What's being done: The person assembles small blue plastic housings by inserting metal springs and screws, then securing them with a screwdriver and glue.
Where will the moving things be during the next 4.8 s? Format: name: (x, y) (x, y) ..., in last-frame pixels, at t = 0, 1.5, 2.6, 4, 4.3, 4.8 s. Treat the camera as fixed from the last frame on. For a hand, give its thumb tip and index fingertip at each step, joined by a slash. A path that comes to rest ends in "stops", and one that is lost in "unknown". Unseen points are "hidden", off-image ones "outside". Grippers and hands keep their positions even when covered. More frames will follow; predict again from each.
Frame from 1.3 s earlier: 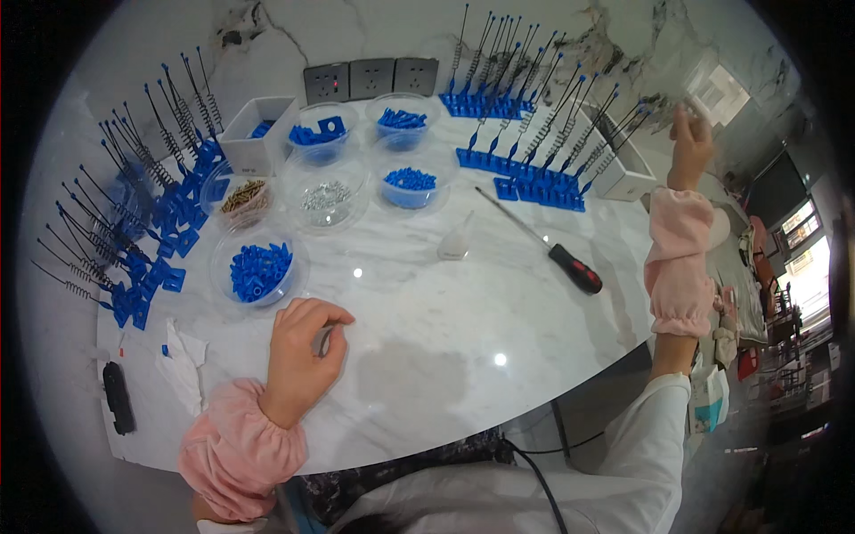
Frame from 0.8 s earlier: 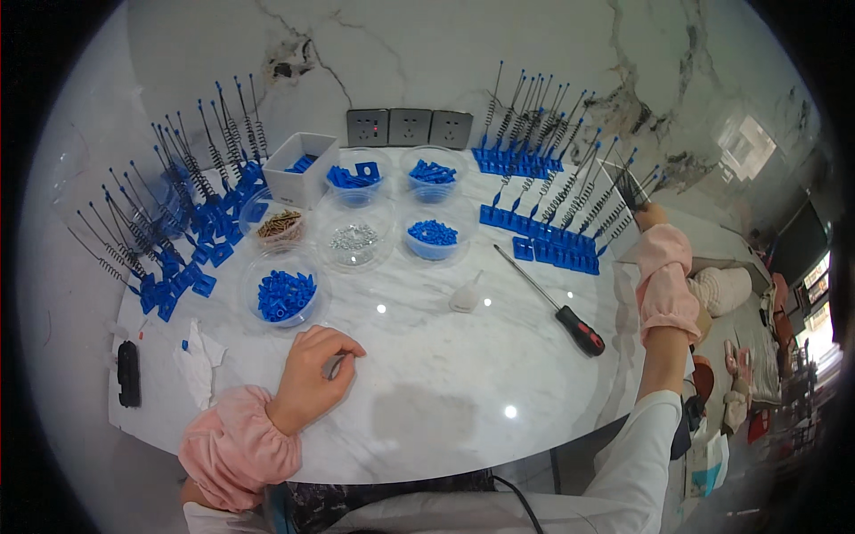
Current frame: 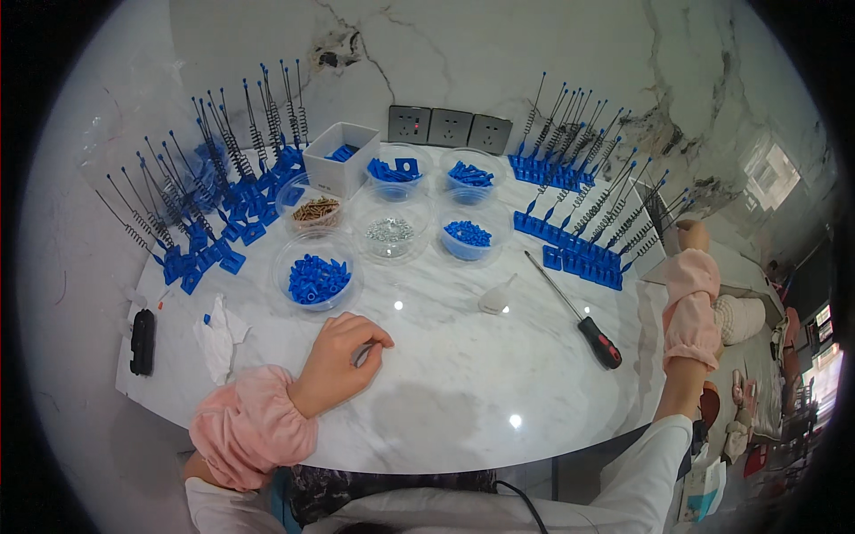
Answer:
black coiled antenna wire: hidden (449, 364) (440, 368) (436, 363) (485, 337) (551, 340)
small blue tip cap: hidden hidden hidden hidden (411, 343) (431, 369)
left hand: (377, 349)/(384, 347) (416, 322)/(425, 303) (466, 211)/(474, 210) (400, 348)/(411, 335) (400, 350)/(413, 337) (418, 374)/(426, 347)
right hand: (680, 229)/(677, 222) (503, 356)/(500, 351) (494, 360)/(488, 356) (470, 377)/(461, 356) (506, 352)/(504, 332) (573, 349)/(571, 324)

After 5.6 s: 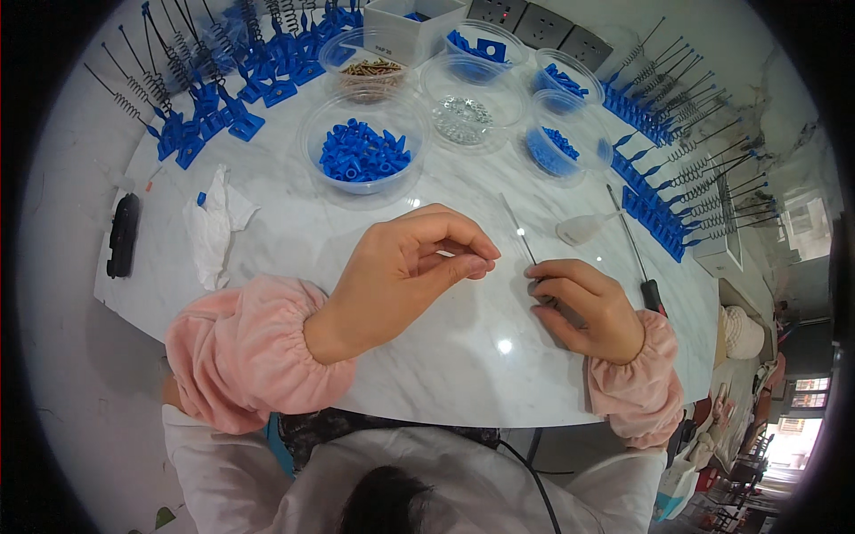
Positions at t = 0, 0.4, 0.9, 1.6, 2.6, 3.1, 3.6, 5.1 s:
black coiled antenna wire: (542, 290) (561, 275) stops
small white glue bottle: (577, 230) (577, 230) (583, 233) (546, 286) (570, 281) stops
left hand: (475, 265)/(489, 254) (472, 268)/(487, 252) (477, 290)/(494, 274) (485, 301)/(495, 264) (497, 308)/(490, 268) stops
right hand: (550, 310)/(541, 294) (581, 300)/(574, 287) (574, 251)/(589, 226) (546, 304)/(544, 269) (597, 300)/(585, 272) (604, 301)/(586, 274) (606, 304)/(587, 275) (615, 312)/(589, 281)

